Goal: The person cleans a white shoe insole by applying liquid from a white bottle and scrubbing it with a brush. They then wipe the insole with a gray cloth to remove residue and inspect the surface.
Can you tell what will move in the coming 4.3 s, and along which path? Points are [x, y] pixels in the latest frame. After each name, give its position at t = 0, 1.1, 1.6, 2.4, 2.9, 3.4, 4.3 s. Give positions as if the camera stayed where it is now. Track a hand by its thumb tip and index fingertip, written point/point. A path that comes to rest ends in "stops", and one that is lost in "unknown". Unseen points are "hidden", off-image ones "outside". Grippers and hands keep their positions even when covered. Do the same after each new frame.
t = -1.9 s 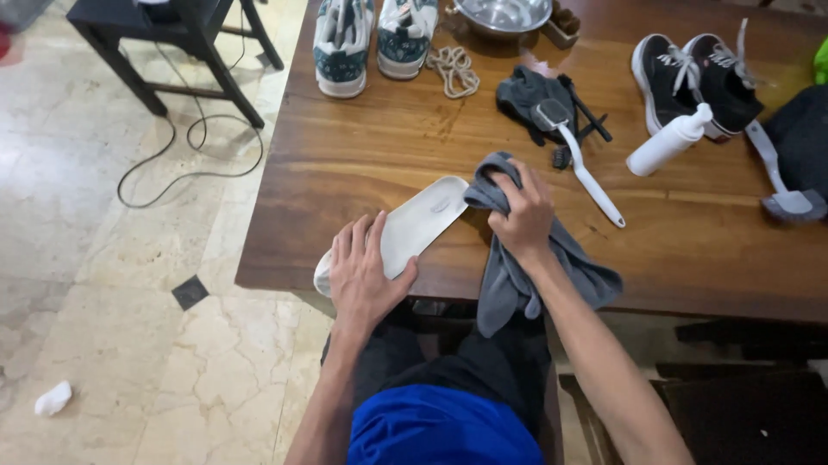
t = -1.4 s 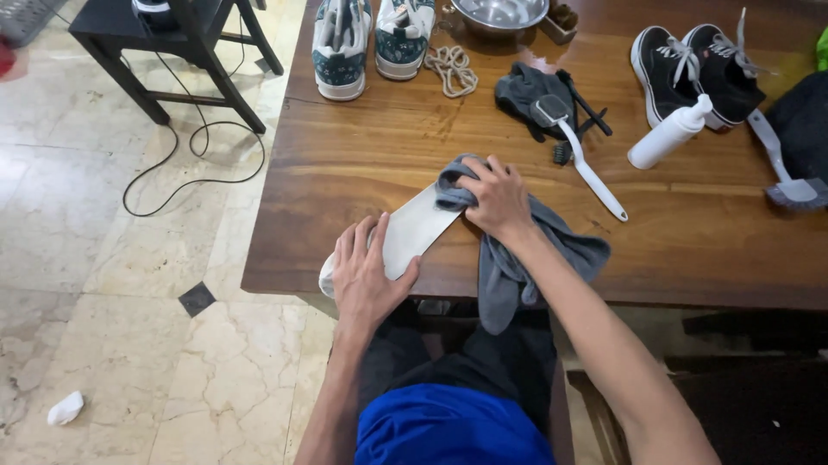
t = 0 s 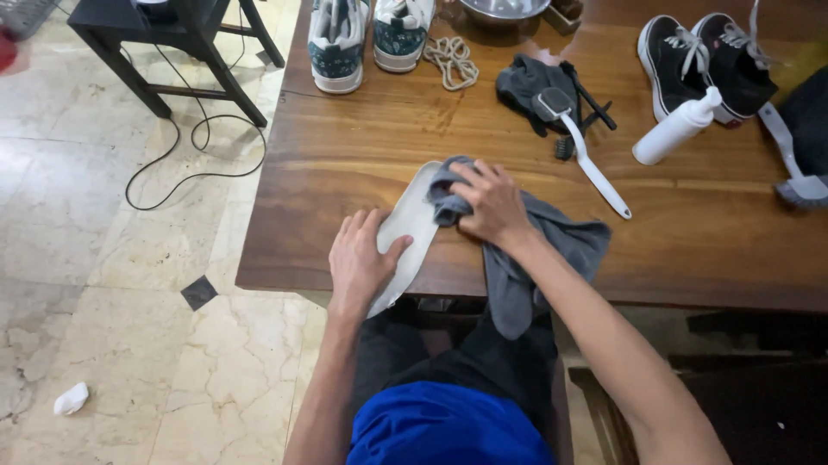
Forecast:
right hand: [464, 216]/[455, 195] [455, 225]/[449, 199] [467, 190]/[461, 166] [482, 208]/[470, 188] [458, 213]/[445, 198] [470, 207]/[459, 196] [466, 214]/[462, 202]

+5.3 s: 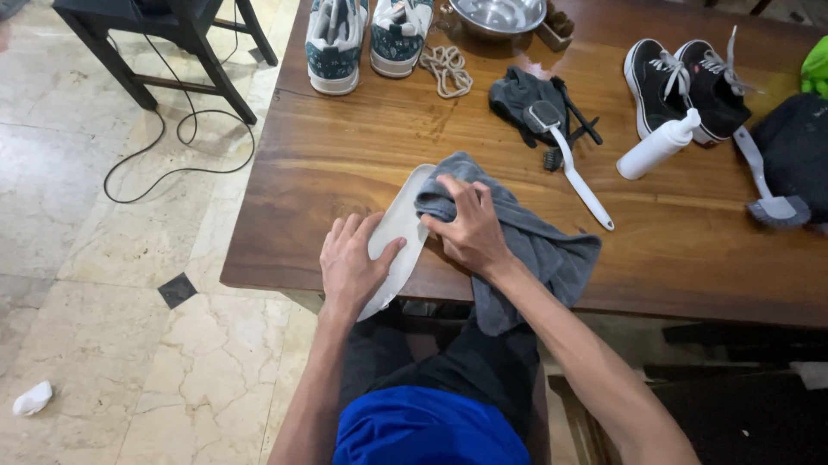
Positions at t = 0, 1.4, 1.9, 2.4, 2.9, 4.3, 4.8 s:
left hand: [404, 241]/[383, 219] [406, 240]/[383, 218] [406, 242]/[383, 219] [405, 241]/[383, 217] [406, 241]/[383, 218] [402, 240]/[393, 205] [401, 238]/[391, 204]
right hand: [430, 216]/[427, 218] [438, 213]/[432, 209] [437, 219]/[435, 216] [438, 211]/[437, 207] [437, 210]/[435, 206] [456, 192]/[449, 188] [441, 206]/[434, 205]

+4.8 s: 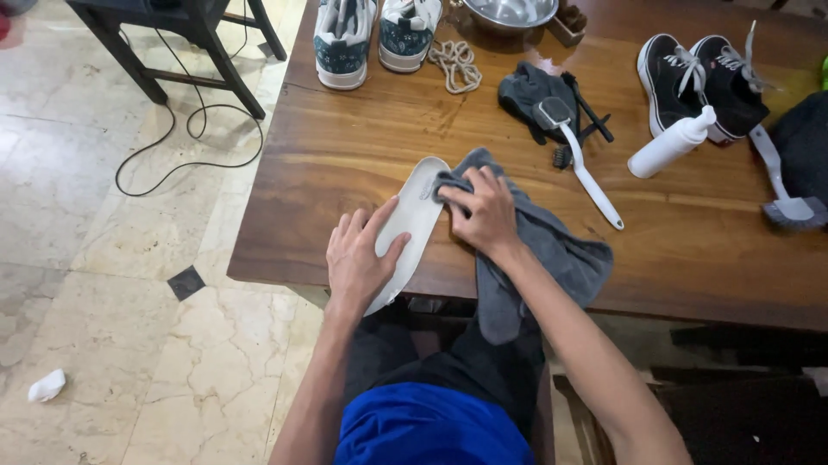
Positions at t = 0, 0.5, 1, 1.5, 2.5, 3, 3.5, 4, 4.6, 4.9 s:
white shoe insole: [405, 232] [406, 233] [407, 231] [405, 234] [438, 265] [443, 273] stops
left hand: [407, 234]/[397, 200] [407, 235]/[395, 200] [408, 235]/[396, 200] [406, 236]/[388, 200] [430, 238]/[428, 224] [434, 243]/[430, 236] stops
right hand: [447, 202]/[440, 201] [442, 208]/[434, 209] [446, 214]/[441, 217] [455, 204]/[451, 205] [453, 212]/[448, 210] [438, 232]/[448, 200] [447, 219]/[448, 218] [432, 231]/[450, 226] stops

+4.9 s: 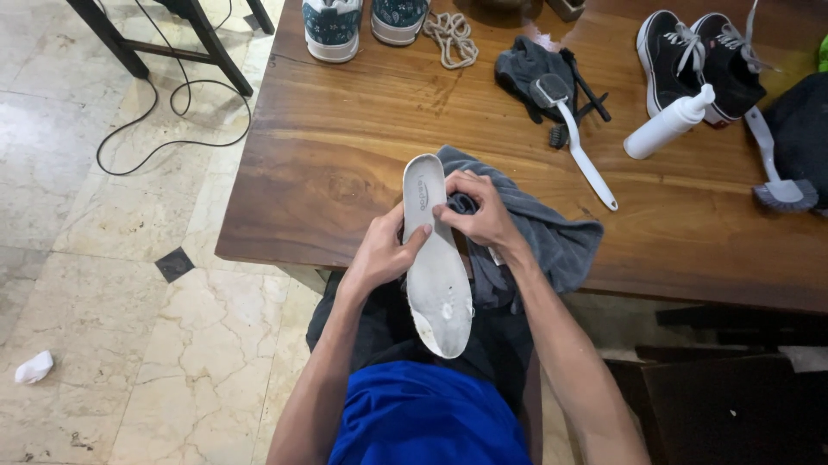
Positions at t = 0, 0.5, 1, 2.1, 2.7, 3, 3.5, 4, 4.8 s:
right hand: [431, 207]/[443, 205] [432, 208]/[445, 206] [429, 208]/[444, 207] [426, 209]/[447, 205] [426, 210]/[446, 209] [426, 210]/[442, 209] [465, 209]/[453, 198] [448, 218]/[444, 200] [430, 203]/[441, 194]

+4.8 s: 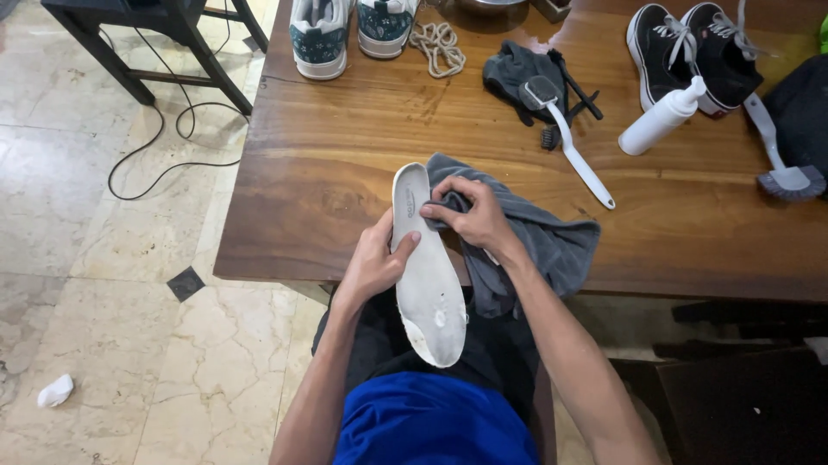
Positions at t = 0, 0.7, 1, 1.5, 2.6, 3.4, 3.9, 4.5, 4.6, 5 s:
left hand: [415, 231]/[413, 222] [415, 229]/[413, 223] [417, 229]/[413, 226] [414, 231]/[413, 221] [406, 231]/[400, 207] [413, 226]/[405, 213] stops
right hand: [422, 212]/[431, 202] [428, 225]/[429, 200] [423, 226]/[427, 204] [420, 217]/[430, 205] [416, 221]/[432, 210] [417, 207]/[425, 196] [437, 256]/[447, 247] [424, 207]/[433, 201] [428, 229]/[436, 222] [433, 241]/[437, 233]

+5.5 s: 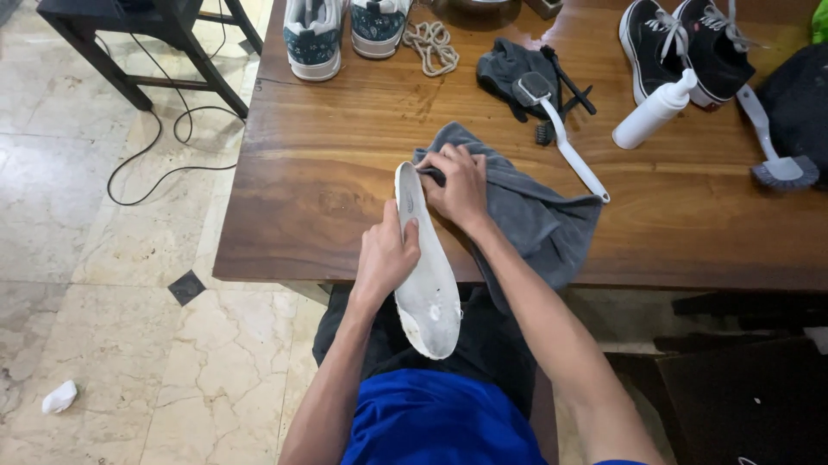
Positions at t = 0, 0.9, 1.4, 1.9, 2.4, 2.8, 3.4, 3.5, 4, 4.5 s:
white shoe insole: [426, 261] [421, 259] [424, 257] [424, 259] [424, 258] [423, 263] [423, 266] [424, 266] [425, 265] [363, 223]
gray cloth: [520, 213] [530, 236] [533, 231] [521, 219] [521, 218] [518, 217] [513, 214] [517, 217] [535, 229] [542, 232]
left hand: [412, 224]/[404, 215] [411, 222]/[401, 209] [412, 221]/[402, 210] [414, 221]/[403, 214] [414, 223]/[382, 163] [418, 224]/[393, 165] [419, 226]/[393, 166] [419, 226]/[394, 165] [418, 225]/[392, 165] [339, 204]/[276, 163]
right hand: [418, 178]/[420, 171] [437, 260]/[443, 256] [433, 238]/[438, 234] [420, 190]/[425, 186] [419, 183]/[423, 178] [415, 176]/[421, 176] [413, 187]/[418, 181] [420, 198]/[424, 191] [434, 242]/[438, 234] [443, 218]/[449, 210]

